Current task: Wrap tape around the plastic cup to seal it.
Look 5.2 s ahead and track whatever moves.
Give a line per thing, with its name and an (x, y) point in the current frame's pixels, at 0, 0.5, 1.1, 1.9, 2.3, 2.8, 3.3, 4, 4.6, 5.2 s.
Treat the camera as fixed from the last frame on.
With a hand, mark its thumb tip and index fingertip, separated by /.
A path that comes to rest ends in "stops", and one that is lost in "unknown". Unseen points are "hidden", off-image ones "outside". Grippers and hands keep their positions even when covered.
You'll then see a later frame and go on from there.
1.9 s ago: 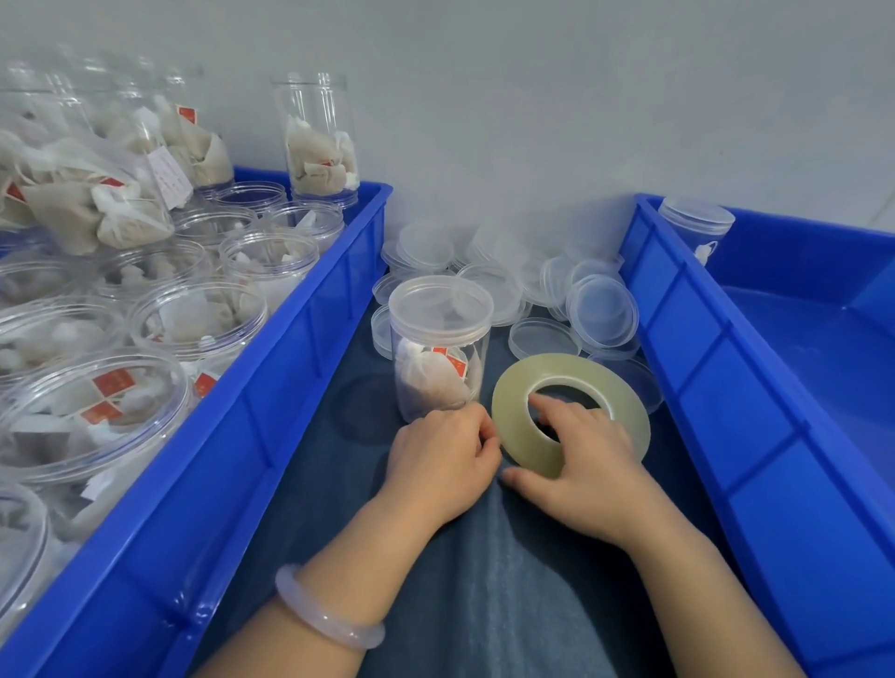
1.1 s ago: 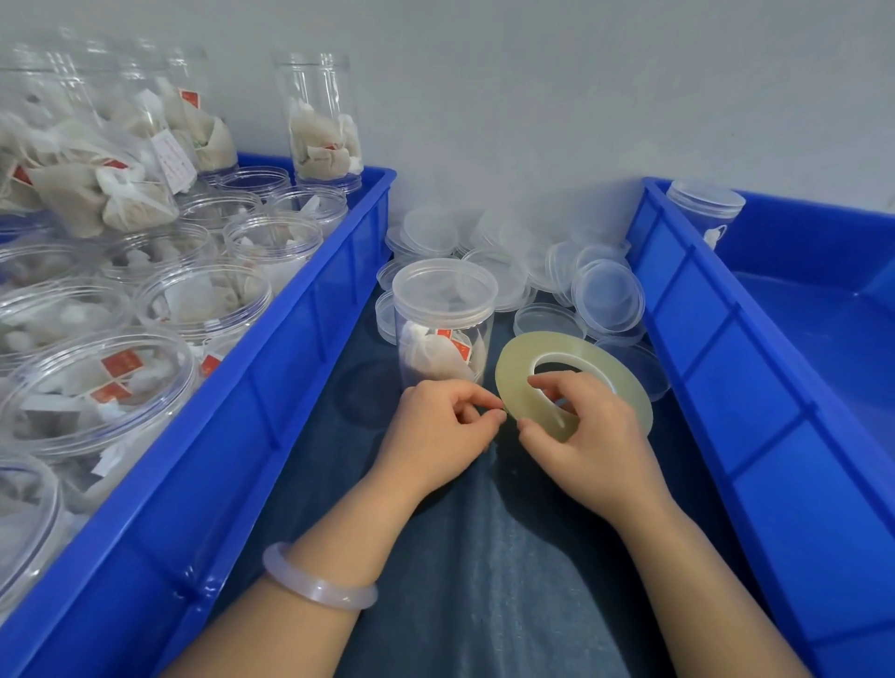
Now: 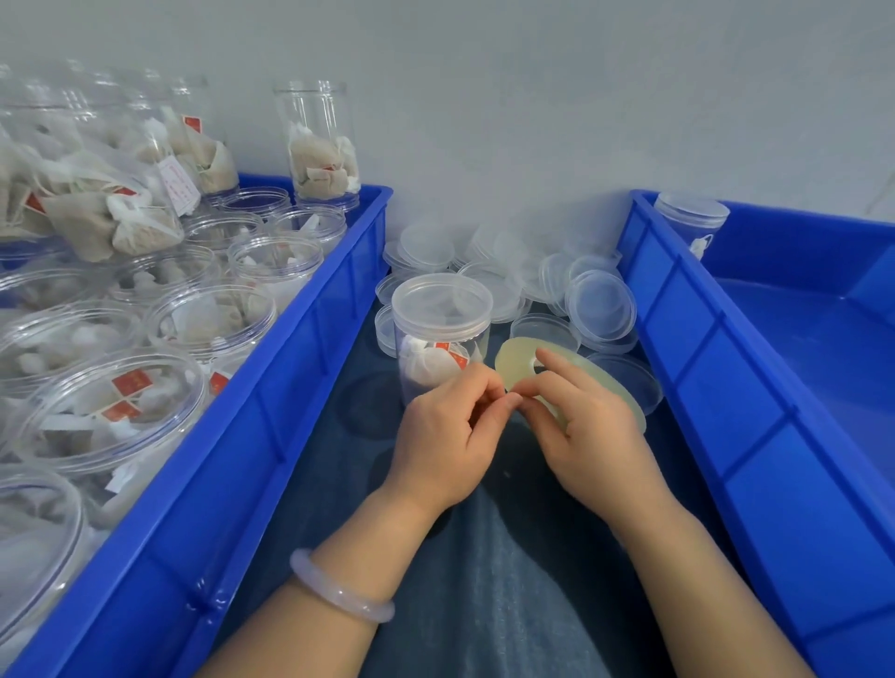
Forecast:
roll of clear yellowish tape: (571, 390) (551, 381) (558, 392) (554, 395) (538, 403) (514, 381) (536, 325) (559, 343) (577, 356) (606, 394)
lidded clear plastic cup of tea bags: (442, 347) (439, 358) (443, 387) (444, 387) (433, 389) (420, 386) (434, 397) (445, 380) (457, 424) (471, 417)
left hand: (516, 391)/(499, 404) (480, 338)/(399, 278) (465, 325)/(424, 271) (492, 355)/(435, 290) (481, 336)/(420, 293) (427, 324)/(391, 300) (440, 340)/(417, 309) (477, 358)/(423, 287) (463, 363)/(447, 304) (492, 366)/(458, 302)
right hand: (520, 402)/(512, 396) (488, 337)/(498, 355) (486, 333)/(495, 347) (472, 336)/(490, 353) (472, 323)/(505, 326) (484, 370)/(450, 306) (486, 321)/(468, 311) (481, 335)/(494, 310) (524, 360)/(509, 290) (532, 369)/(511, 316)

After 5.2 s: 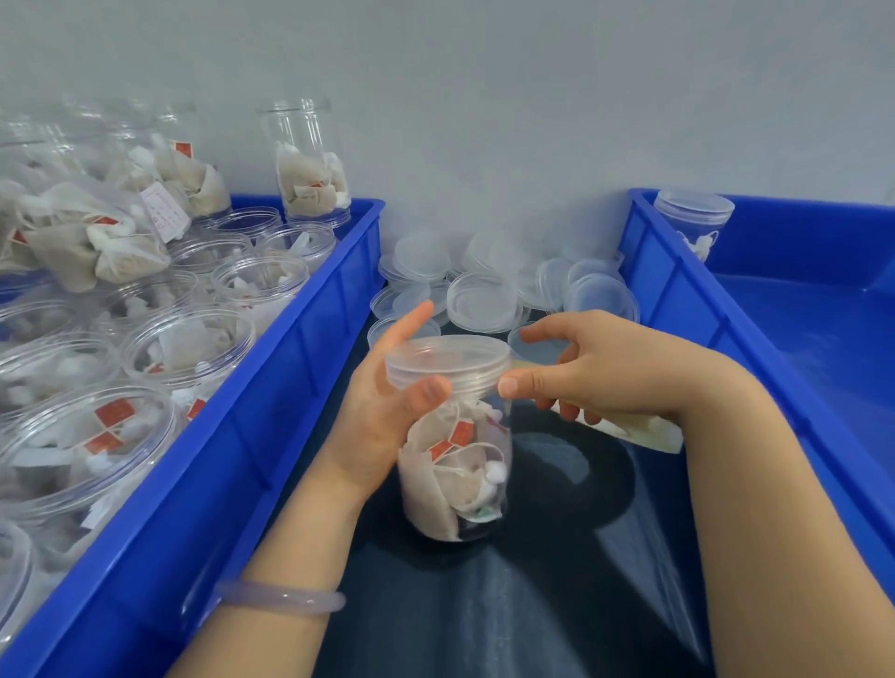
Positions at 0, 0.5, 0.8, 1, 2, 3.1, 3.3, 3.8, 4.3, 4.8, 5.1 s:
roll of clear yellowish tape: (598, 408) (545, 385) (552, 389) (566, 382) (569, 387) (566, 391) (553, 391) (542, 387) (531, 394) (517, 376) (522, 370)
lidded clear plastic cup of tea bags: (453, 438) (439, 395) (425, 406) (427, 415) (429, 413) (428, 414) (416, 412) (413, 419) (410, 407) (410, 402) (420, 386)
left hand: (465, 386)/(440, 314) (484, 373)/(400, 307) (450, 381)/(392, 313) (441, 382)/(409, 318) (486, 387)/(393, 288) (481, 384)/(405, 290) (442, 374)/(389, 296) (424, 380)/(407, 315) (498, 396)/(453, 277) (457, 349)/(466, 323) (469, 348)/(477, 315)
right hand: (510, 387)/(500, 325) (439, 381)/(471, 322) (453, 417)/(466, 295) (489, 393)/(466, 313) (457, 390)/(475, 315) (449, 378)/(469, 331) (467, 376)/(458, 337) (449, 368)/(458, 323) (456, 384)/(468, 358) (451, 356)/(455, 369) (462, 348)/(464, 366)

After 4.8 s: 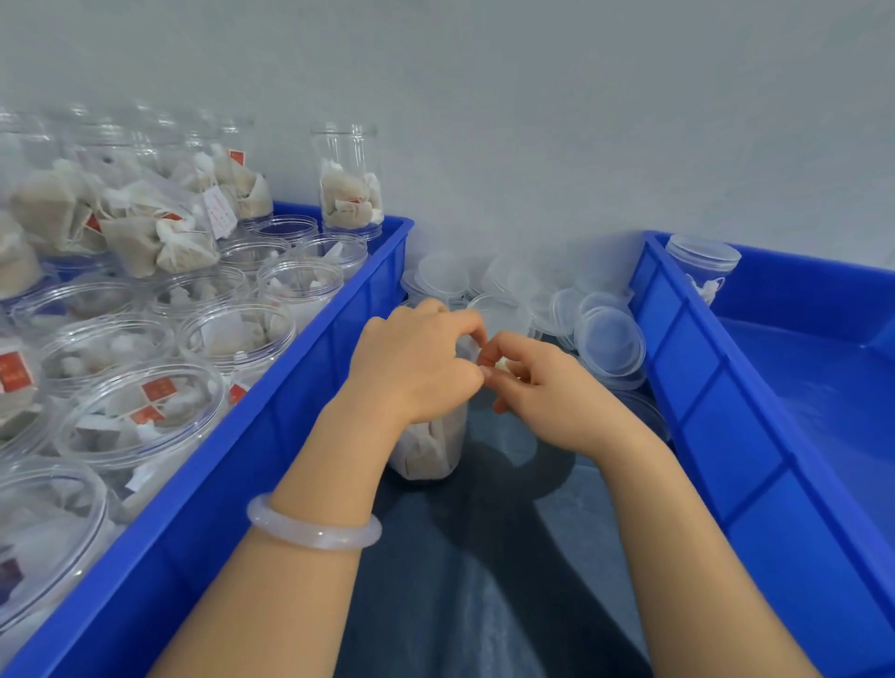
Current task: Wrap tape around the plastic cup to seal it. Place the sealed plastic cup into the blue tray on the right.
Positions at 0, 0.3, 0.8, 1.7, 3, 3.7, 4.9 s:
roll of clear yellowish tape: (531, 391) (538, 388) (526, 376) hidden (556, 466) stops
lidded clear plastic cup of tea bags: (431, 405) (440, 392) (456, 387) (455, 384) (451, 372) (453, 373) (461, 381)
left hand: (478, 362)/(488, 339) (489, 362)/(499, 332) (505, 343)/(510, 329) (490, 348)/(502, 342) (396, 327)/(432, 325) (397, 330)/(433, 322) (454, 288)/(464, 316)
right hand: (473, 367)/(476, 379) (483, 361)/(484, 377) (508, 360)/(503, 369) (522, 384)/(517, 376) (470, 395)/(480, 359) (464, 386)/(490, 349) (491, 289)/(481, 322)

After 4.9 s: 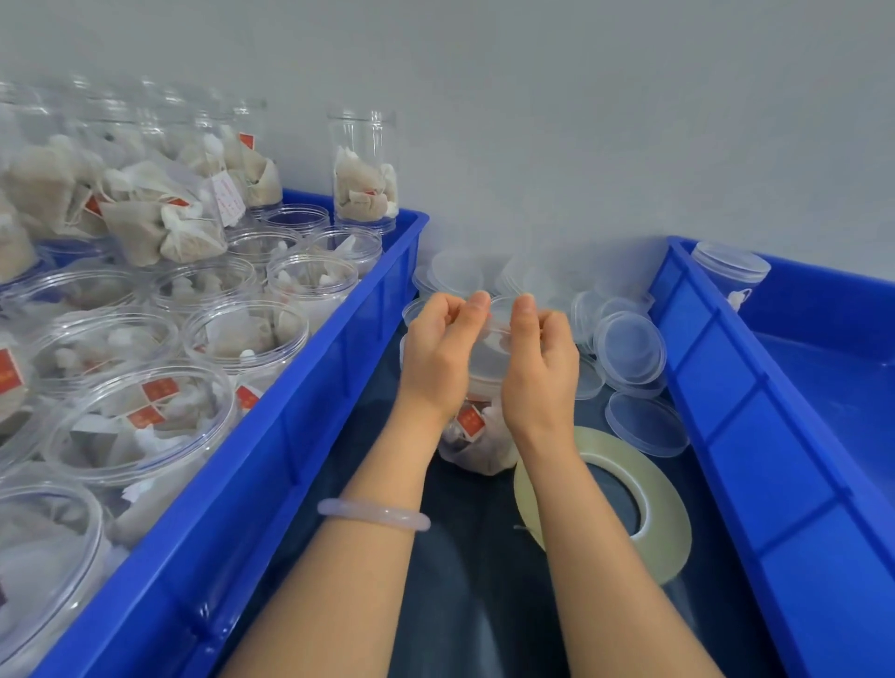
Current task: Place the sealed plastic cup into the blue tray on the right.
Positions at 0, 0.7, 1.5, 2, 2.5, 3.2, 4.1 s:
lidded clear plastic cup of tea bags: (484, 391) (488, 391) (518, 365) (517, 373) (529, 383) (514, 372) (545, 391)
left hand: (481, 292)/(487, 322) (398, 214)/(454, 269) (514, 223)/(513, 257) (497, 214)/(528, 260) (475, 194)/(511, 250) (494, 223)/(513, 260) (561, 258)/(553, 277)
right hand: (522, 294)/(507, 329) (576, 248)/(510, 283) (603, 240)/(564, 262) (601, 258)/(535, 276) (605, 245)/(539, 279) (554, 260)/(521, 274) (596, 269)/(562, 290)

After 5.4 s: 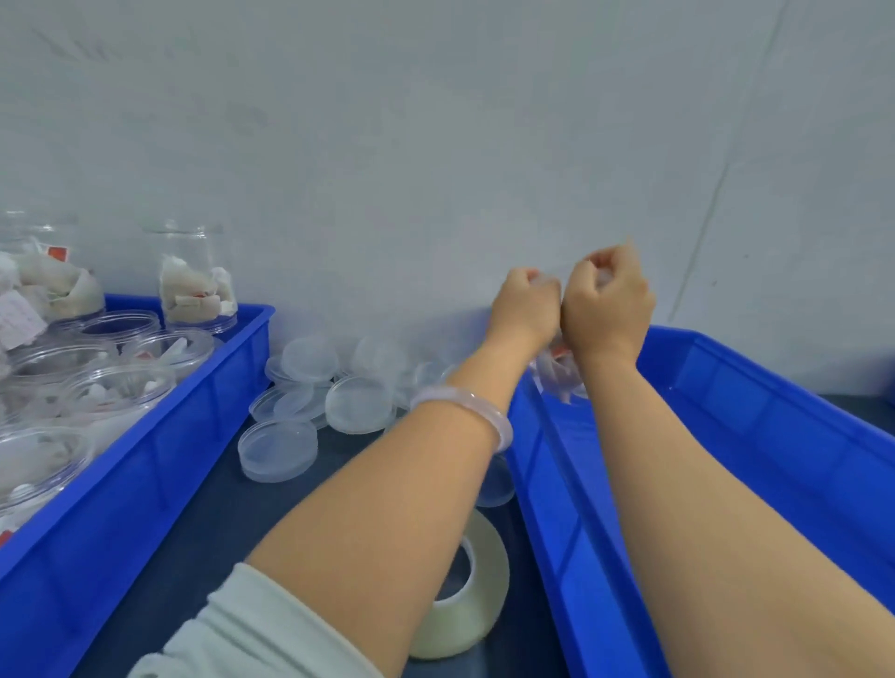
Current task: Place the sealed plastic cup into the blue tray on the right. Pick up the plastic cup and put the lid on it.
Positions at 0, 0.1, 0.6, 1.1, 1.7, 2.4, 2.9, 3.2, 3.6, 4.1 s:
lidded clear plastic cup of tea bags: (565, 343) (567, 361) (554, 389) (538, 372) stops
clear plastic cup of tea bags: (193, 280) (193, 280) (193, 280) (193, 280) (193, 280) (199, 275) (319, 308) (316, 467) (298, 495) (281, 496)
left hand: (560, 282)/(563, 289) (549, 311)/(538, 299) (539, 356)/(538, 353) (531, 367)/(527, 364) (314, 326)/(318, 310) (194, 274)/(188, 212) (304, 255)/(301, 263) (313, 398)/(289, 383) (267, 421)/(283, 406) (319, 574)/(262, 551)
right hand: (593, 265)/(586, 264) (592, 298)/(579, 292) (559, 332)/(565, 356) (532, 360)/(550, 325) (322, 340)/(317, 292) (216, 345)/(238, 290) (264, 320)/(317, 291) (262, 517)/(329, 447) (441, 468)/(449, 462) (414, 471)/(418, 485)

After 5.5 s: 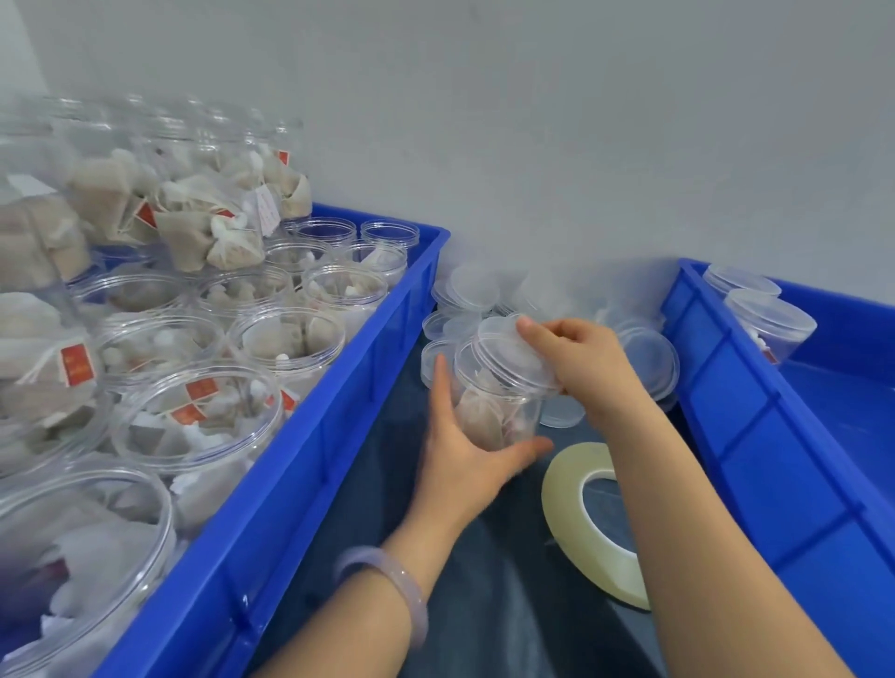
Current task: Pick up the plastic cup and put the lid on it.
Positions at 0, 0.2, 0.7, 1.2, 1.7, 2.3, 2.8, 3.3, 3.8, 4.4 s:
clear plastic cup of tea bags: (495, 403) (498, 404) (501, 409) (499, 419) (500, 419) (502, 425) (507, 427) (509, 436) (505, 433) (501, 430)
round translucent plastic lid: (517, 354) (499, 353) (501, 353) (500, 350) (502, 351) (506, 360) (511, 366) (506, 372) (504, 354) (500, 375)
left hand: (554, 443)/(451, 348) (552, 439)/(473, 362) (545, 435)/(468, 365) (523, 436)/(470, 367) (537, 453)/(494, 396) (552, 442)/(514, 388) (533, 462)/(519, 417) (535, 485)/(506, 394) (529, 475)/(496, 390) (531, 472)/(496, 389)
right hand: (515, 319)/(521, 341) (485, 330)/(462, 316) (444, 372)/(442, 330) (438, 350)/(474, 320) (446, 365)/(470, 337) (458, 358)/(474, 330) (430, 388)/(485, 333) (441, 398)/(479, 366) (462, 399)/(459, 308) (427, 416)/(482, 334)

